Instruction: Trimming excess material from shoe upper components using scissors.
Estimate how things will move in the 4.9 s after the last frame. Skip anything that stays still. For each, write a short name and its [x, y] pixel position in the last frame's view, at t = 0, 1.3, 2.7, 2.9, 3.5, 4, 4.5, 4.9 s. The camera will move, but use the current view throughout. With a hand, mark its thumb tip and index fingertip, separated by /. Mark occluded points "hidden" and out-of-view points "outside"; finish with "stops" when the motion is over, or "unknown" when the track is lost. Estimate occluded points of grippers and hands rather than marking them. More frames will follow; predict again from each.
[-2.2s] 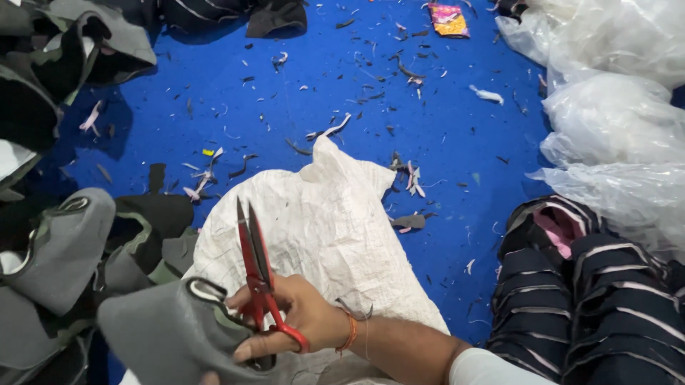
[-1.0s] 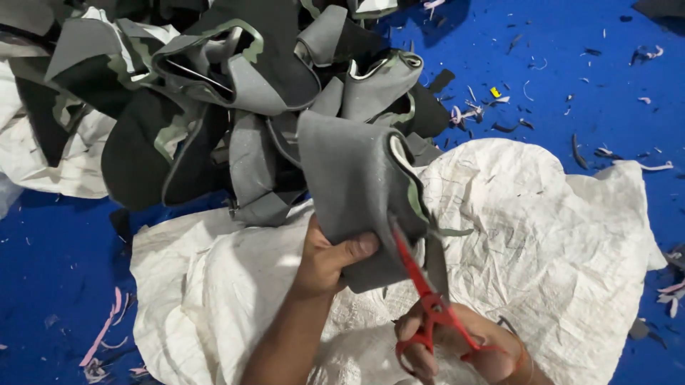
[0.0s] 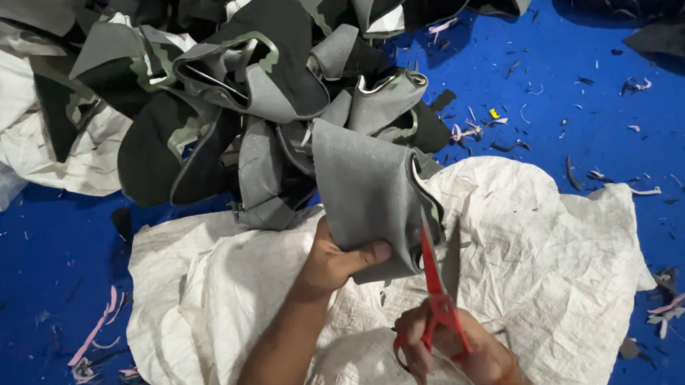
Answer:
red-handled scissors: [439, 299] [579, 199] outside [506, 200] [520, 175] [518, 172] [518, 170] [526, 160]
grey and black shoe upper: [372, 201] [458, 224] hidden hidden hidden hidden hidden hidden
grey and black shoe upper: hidden hidden hidden hidden hidden [537, 219] [466, 200] [456, 193]
grey and black shoe upper: [385, 102] [385, 102] [385, 102] [385, 102] [422, 119] [446, 196] [385, 192] [383, 184]
left hand: [386, 249]/[387, 218] [294, 224]/[325, 210] [335, 195]/[335, 187] [316, 187]/[316, 180] [401, 138]/[394, 117] [418, 240]/[409, 229] [339, 196]/[332, 184] [312, 185]/[302, 177]
right hand: [481, 335]/[420, 344] [480, 275]/[484, 225] outside [490, 204]/[492, 185] [486, 199]/[496, 178] [485, 197]/[490, 171] [491, 188]/[528, 166] [487, 190]/[499, 177]

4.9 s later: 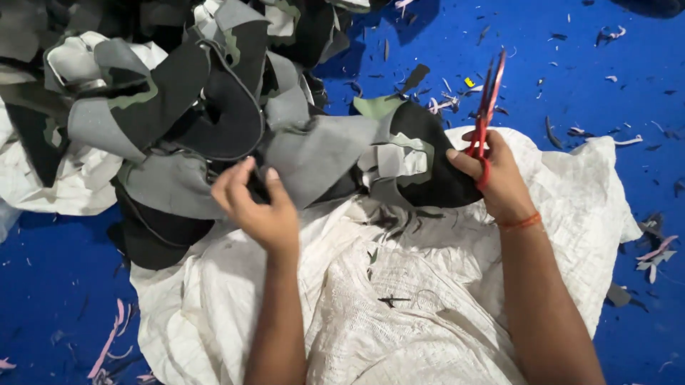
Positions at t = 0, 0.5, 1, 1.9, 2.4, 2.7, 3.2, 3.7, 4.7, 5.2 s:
red-handled scissors: [484, 120] [588, 162] [591, 242] [440, 254] [441, 259] [438, 227] [438, 224] [450, 230] [565, 177] [536, 253]
grey and black shoe upper: [417, 160] [475, 210] [408, 199] [438, 193] [438, 193] [438, 193] [438, 193] [438, 193] [442, 188] [378, 193]
grey and black shoe upper: [316, 158] [316, 158] [316, 158] [345, 144] [377, 120] [374, 110] [363, 117] [358, 116] [348, 114] [348, 114]
left hand: [277, 174]/[266, 167] [409, 237]/[413, 208] [388, 216]/[389, 213] [378, 188]/[379, 179] [428, 166]/[422, 163] [422, 161]/[435, 166] [418, 167]/[425, 155] [406, 174]/[411, 152] [386, 178]/[367, 170] [318, 170]/[371, 140]
right hand: [451, 154]/[462, 141] [534, 217]/[544, 189] [551, 268]/[541, 236] [441, 289]/[428, 286] [443, 287]/[425, 285] [472, 243]/[420, 252] [456, 244]/[428, 249] [457, 247]/[437, 248] [469, 198]/[501, 180] [468, 276]/[472, 255]

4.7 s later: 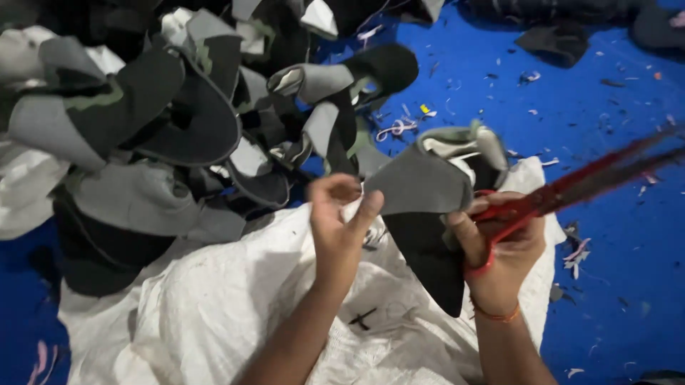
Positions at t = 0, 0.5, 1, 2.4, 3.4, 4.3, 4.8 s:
red-handled scissors: [541, 201] [519, 273] [410, 282] [413, 261] [441, 230] [480, 233] [487, 227]
grey and black shoe upper: [433, 209] [377, 214] [367, 233] [356, 228] [379, 186] [391, 202] [390, 209]
left hand: [374, 195]/[353, 184] [310, 186]/[361, 156] [301, 184]/[346, 150] [327, 197]/[353, 171] [344, 239]/[366, 200] [410, 247]/[408, 222] [412, 251]/[408, 228]
right hand: [453, 217]/[482, 200] [455, 295]/[458, 274] [482, 309]/[400, 325] [477, 291]/[418, 310] [409, 272]/[414, 233] [428, 248]/[456, 217] [434, 244]/[455, 218]

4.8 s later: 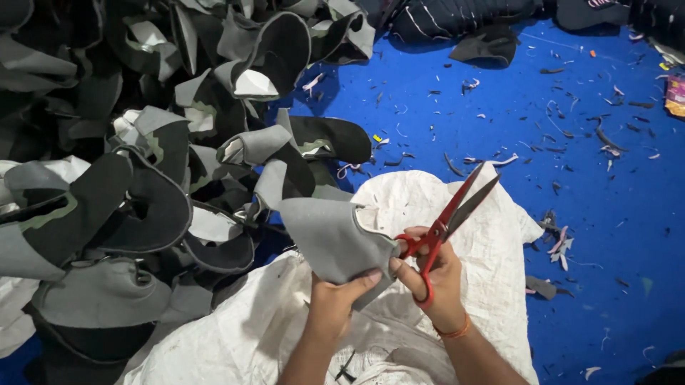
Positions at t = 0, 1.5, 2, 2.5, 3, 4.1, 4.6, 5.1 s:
red-handled scissors: [437, 233] [417, 241] [423, 241] [431, 229] [362, 303] [378, 312] [381, 314] [381, 299]
grey and black shoe upper: [337, 244] [333, 241] [343, 243] [333, 239] [265, 231] [271, 233] [287, 230] [307, 236]
left hand: [375, 275]/[367, 254] [363, 270]/[353, 247] [368, 264]/[358, 242] [368, 266]/[359, 245] [297, 241]/[282, 223] [299, 268]/[294, 230] [296, 275]/[294, 233] [313, 283]/[312, 236]
right hand: [395, 263]/[407, 233] [382, 268]/[396, 239] [390, 264]/[401, 239] [391, 261]/[403, 235] [413, 322]/[347, 325] [438, 328]/[381, 354] [436, 316]/[389, 349] [425, 312]/[391, 329]

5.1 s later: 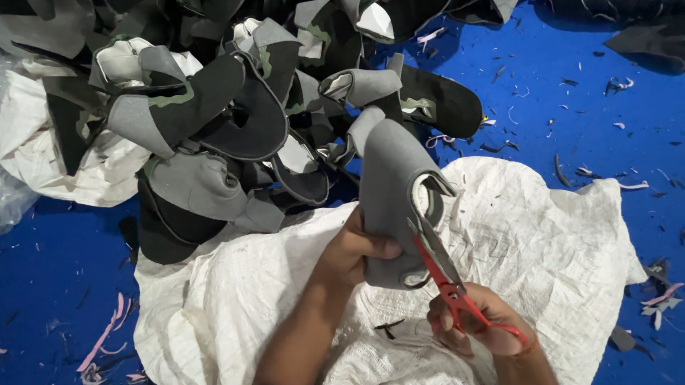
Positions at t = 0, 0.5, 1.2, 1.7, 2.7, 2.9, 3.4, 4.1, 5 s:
red-handled scissors: [452, 293] [443, 307] [487, 240] [491, 232] [573, 273] [439, 296] [439, 292] [452, 287] [557, 262]
grey and black shoe upper: [401, 203] [377, 189] [405, 239] [415, 243] [373, 168] [359, 163] [348, 150] [339, 162] [455, 260]
left hand: [393, 251]/[405, 205] [388, 239]/[390, 194] [392, 296]/[393, 261] [341, 270]/[353, 260] [399, 220]/[394, 190] [382, 214]/[374, 173] [369, 234]/[367, 188] [347, 245]/[342, 198] [374, 318]/[432, 308]
right hand: [501, 326]/[449, 325] [511, 359]/[434, 333] [472, 260]/[457, 237] [454, 273]/[467, 236] [512, 300]/[511, 260] [504, 354]/[416, 313] [512, 331]/[425, 331] [446, 352]/[427, 324] [496, 275]/[522, 249]

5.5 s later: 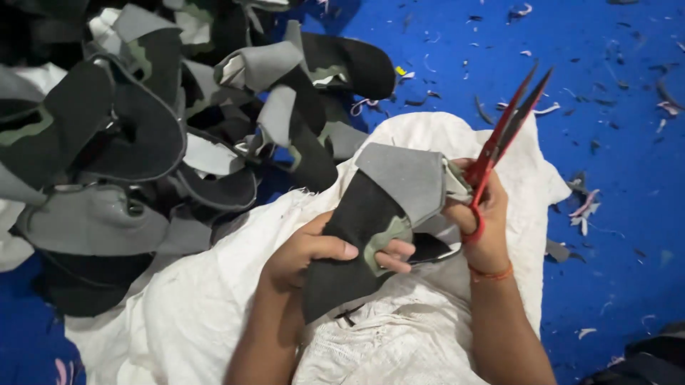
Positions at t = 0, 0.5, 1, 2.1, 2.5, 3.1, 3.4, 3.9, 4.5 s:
red-handled scissors: [485, 163] [497, 166] [485, 185] [581, 191] [564, 193] [506, 167] [477, 169] [489, 184] [414, 201]
grey and black shoe upper: [375, 219] [372, 217] [374, 200] [358, 190] hidden hidden hidden hidden hidden
grey and black shoe upper: [291, 134] [291, 134] [291, 134] hidden hidden [289, 134] [341, 138] [406, 173] [375, 161]
left hand: [342, 252]/[388, 210] [335, 254]/[381, 200] [334, 234]/[342, 205] [356, 143]/[359, 112] outside [283, 142]/[239, 101] [368, 171]/[298, 113] [393, 238]/[384, 214] [375, 206]/[344, 141]
right hand: [441, 204]/[450, 166] [439, 206]/[456, 170] [422, 206]/[452, 172] [516, 188]/[541, 167] [515, 193]/[528, 175] [464, 184]/[472, 165] [449, 192]/[449, 165] [459, 183]/[460, 166] [401, 229]/[420, 184]

